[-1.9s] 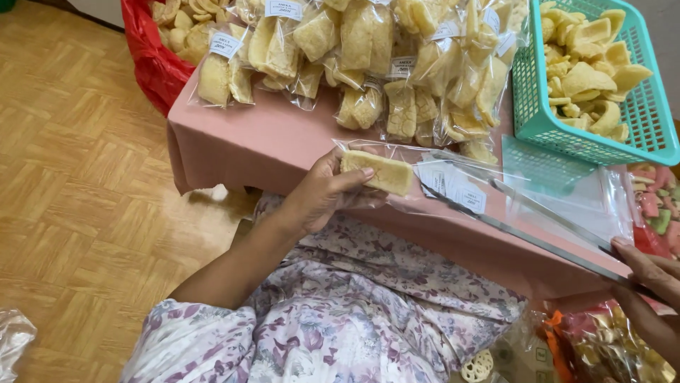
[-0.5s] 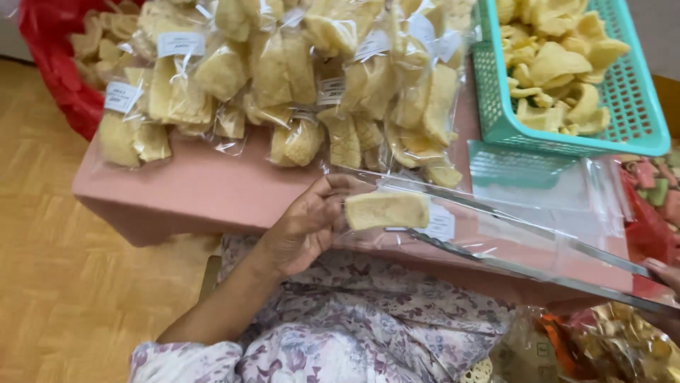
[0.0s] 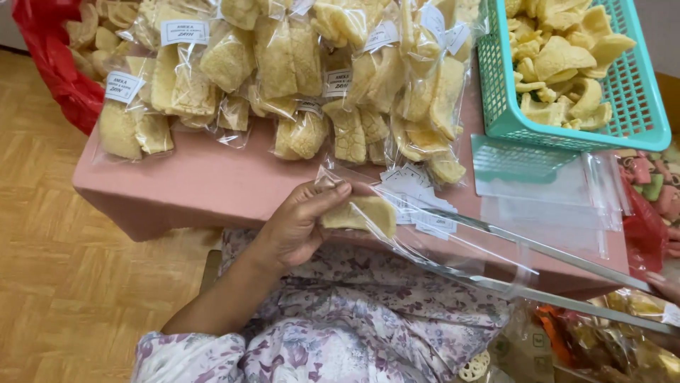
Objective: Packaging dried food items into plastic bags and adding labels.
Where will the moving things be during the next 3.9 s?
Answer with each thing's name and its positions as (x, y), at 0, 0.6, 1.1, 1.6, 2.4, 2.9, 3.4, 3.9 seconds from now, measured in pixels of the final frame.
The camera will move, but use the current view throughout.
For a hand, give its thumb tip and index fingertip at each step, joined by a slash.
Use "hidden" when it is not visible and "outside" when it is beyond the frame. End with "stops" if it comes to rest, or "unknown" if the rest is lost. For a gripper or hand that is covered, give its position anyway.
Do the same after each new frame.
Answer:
metal tongs: hidden outside outside outside (661, 29) outside outside outside
clear plastic bag: (425, 229) (387, 230) (392, 221) (389, 212) (373, 197) (364, 202) (372, 205) (366, 204)
curved rectangular cracker: (359, 216) (334, 210) (338, 206) (335, 206) (325, 196) (318, 200) stops
left hand: (344, 183)/(363, 189) (324, 184)/(337, 187) (330, 178)/(345, 180) (325, 178)/(341, 178) (306, 168)/(326, 169) (303, 172)/(319, 169) (306, 172)/(328, 170) (302, 175)/(320, 171)

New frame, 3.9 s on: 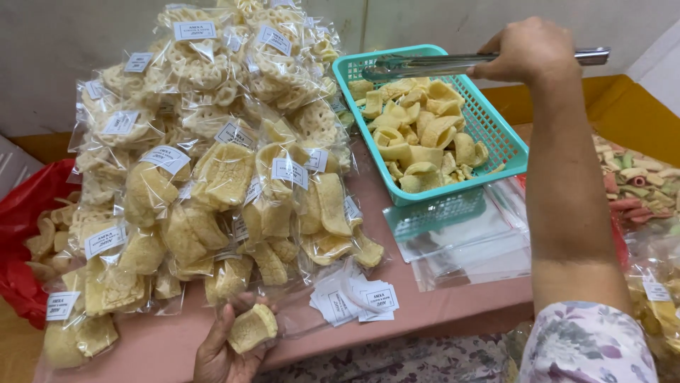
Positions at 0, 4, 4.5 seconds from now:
metal tongs: (473, 64) (589, 78) (466, 80)
clear plastic bag: (297, 311) (284, 308) (285, 324)
curved rectangular cracker: (253, 329) (232, 331) (231, 343)
short rectangular cracker: hidden (270, 309) (269, 324)
left hand: (228, 310)/(245, 299) (215, 321)/(238, 292) (220, 331)/(232, 304)
right hand: (468, 72)/(484, 52) (593, 120)/(600, 107) (457, 92)/(472, 78)

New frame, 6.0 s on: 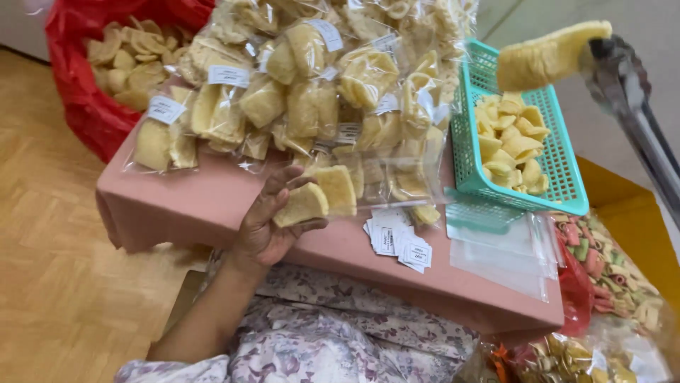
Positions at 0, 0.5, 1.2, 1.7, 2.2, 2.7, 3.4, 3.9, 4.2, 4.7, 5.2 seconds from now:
metal tongs: (604, 171) (624, 230) (515, 235) (507, 255) (560, 264) (491, 267) (475, 264) (475, 265) (502, 247) (488, 266) (471, 265)
clear plastic bag: (356, 189) (353, 196) (336, 204) (319, 255) (332, 261) (323, 260) (330, 257) (318, 239) (316, 233) (314, 250) (304, 270)
curved rectangular cracker: (301, 205) (288, 217) (303, 235) (290, 289) (282, 265) (278, 263) (284, 267) (274, 245) (266, 244) (267, 251) (255, 270)
short rectangular cracker: (337, 189) (325, 200) hidden hidden hidden (313, 246) (319, 241) (311, 232) (307, 227) stops
long wavy cracker: (496, 109) (504, 135) (390, 158) (373, 202) (359, 258) (347, 255) (349, 253) (382, 211) (410, 196) (373, 232) (356, 245)
left hand: (284, 194)/(298, 169) (273, 209)/(282, 180) (256, 242)/(318, 193) (294, 254)/(347, 237) (321, 259)/(351, 250) (316, 241)/(351, 249) (310, 220)/(339, 237) (313, 221)/(334, 231) (304, 213)/(335, 232) (312, 245)/(340, 233) (309, 268)/(346, 251)

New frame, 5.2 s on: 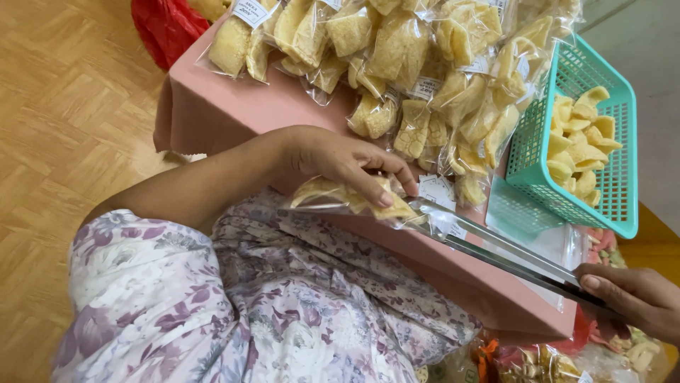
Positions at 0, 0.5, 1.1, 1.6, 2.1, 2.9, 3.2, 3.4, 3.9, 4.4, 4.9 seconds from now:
metal tongs: (510, 253) (557, 237) (555, 250) (556, 269) (557, 283) (535, 270) (511, 264) (516, 264) (491, 262) (492, 263) (515, 292)
clear plastic bag: (372, 204) (395, 186) (403, 197) (398, 201) (392, 213) (388, 209) (389, 195) (412, 182) (450, 160) (444, 158) (439, 200)
curved rectangular cracker: (324, 191) (341, 191) (354, 211) (349, 207) (344, 208) (340, 204) (342, 197) (369, 183) (413, 147) (406, 139) (399, 180)
short rectangular cracker: (376, 168) (373, 170) (390, 197) (379, 196) hidden hidden hidden hidden hidden hidden hidden
long wavy cracker: (395, 207) (428, 178) (437, 193) (433, 198) (410, 209) (397, 197) (398, 188) (426, 177) (460, 168) (462, 164) (459, 191)
left hand: (386, 200)/(414, 199) (382, 165)/(412, 164) (406, 145)/(445, 207) (401, 185)/(427, 190) (408, 197)/(430, 207) (416, 180)/(432, 194) (418, 172)/(436, 182) (434, 133)/(445, 195) (409, 142)/(417, 115) (399, 130)/(406, 115) (440, 161)/(449, 164)
right hand: (586, 277)/(591, 311) (643, 305)/(626, 291) (622, 309)/(634, 282) unknown

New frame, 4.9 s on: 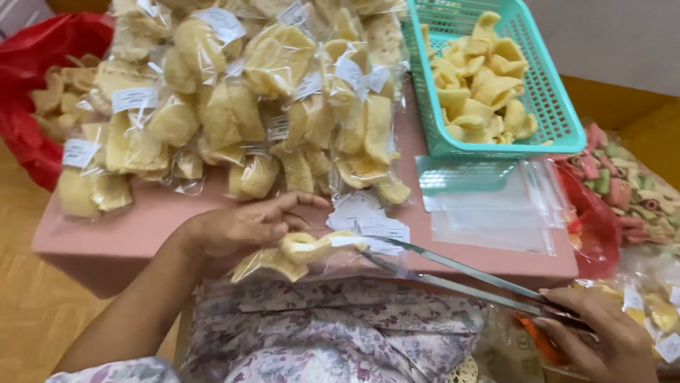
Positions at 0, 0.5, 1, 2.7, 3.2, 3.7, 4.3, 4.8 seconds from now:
metal tongs: (478, 282) (650, 231) (622, 176) hidden hidden (559, 111) (593, 102) (549, 83)
clear plastic bag: (319, 259) (334, 202) (343, 206) (298, 238) (329, 229) (334, 222) (347, 223) (350, 218)
curved rectangular cracker: (266, 264) (303, 207) (298, 203) (254, 231) (283, 219) (296, 215) (316, 217) (322, 221)
short rectangular cracker: hidden (330, 190) (321, 189) (290, 229) (312, 209) (321, 206) (334, 207) (339, 207)
long wavy cracker: (327, 246) (521, 99) (489, 40) hidden hidden hidden hidden hidden
left hand: (285, 232)/(326, 208) (328, 175)/(366, 183) (315, 175)/(360, 188) (299, 215)/(338, 246) (310, 187)/(360, 205) (315, 184)/(364, 210) (332, 187)/(369, 214) (337, 189)/(372, 214)
right hand: (546, 325)/(550, 296) outside (663, 220)/outside unknown

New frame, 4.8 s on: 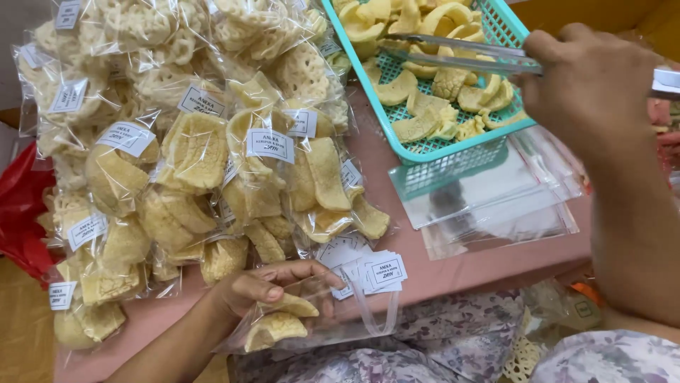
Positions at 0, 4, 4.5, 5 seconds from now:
metal tongs: (505, 61) (428, 225) (495, 134) (560, 43)
clear plastic bag: (308, 314) (254, 372) (210, 380) outside
curved rectangular cracker: (275, 331) outside outside outside
short rectangular cracker: (292, 305) (215, 361) (200, 374) outside
left hand: (277, 298)/(339, 287) (217, 356)/(293, 332) (181, 360)/(257, 337) outside/(253, 345)
right hand: (525, 74)/(543, 60) (517, 220)/(480, 174) unknown

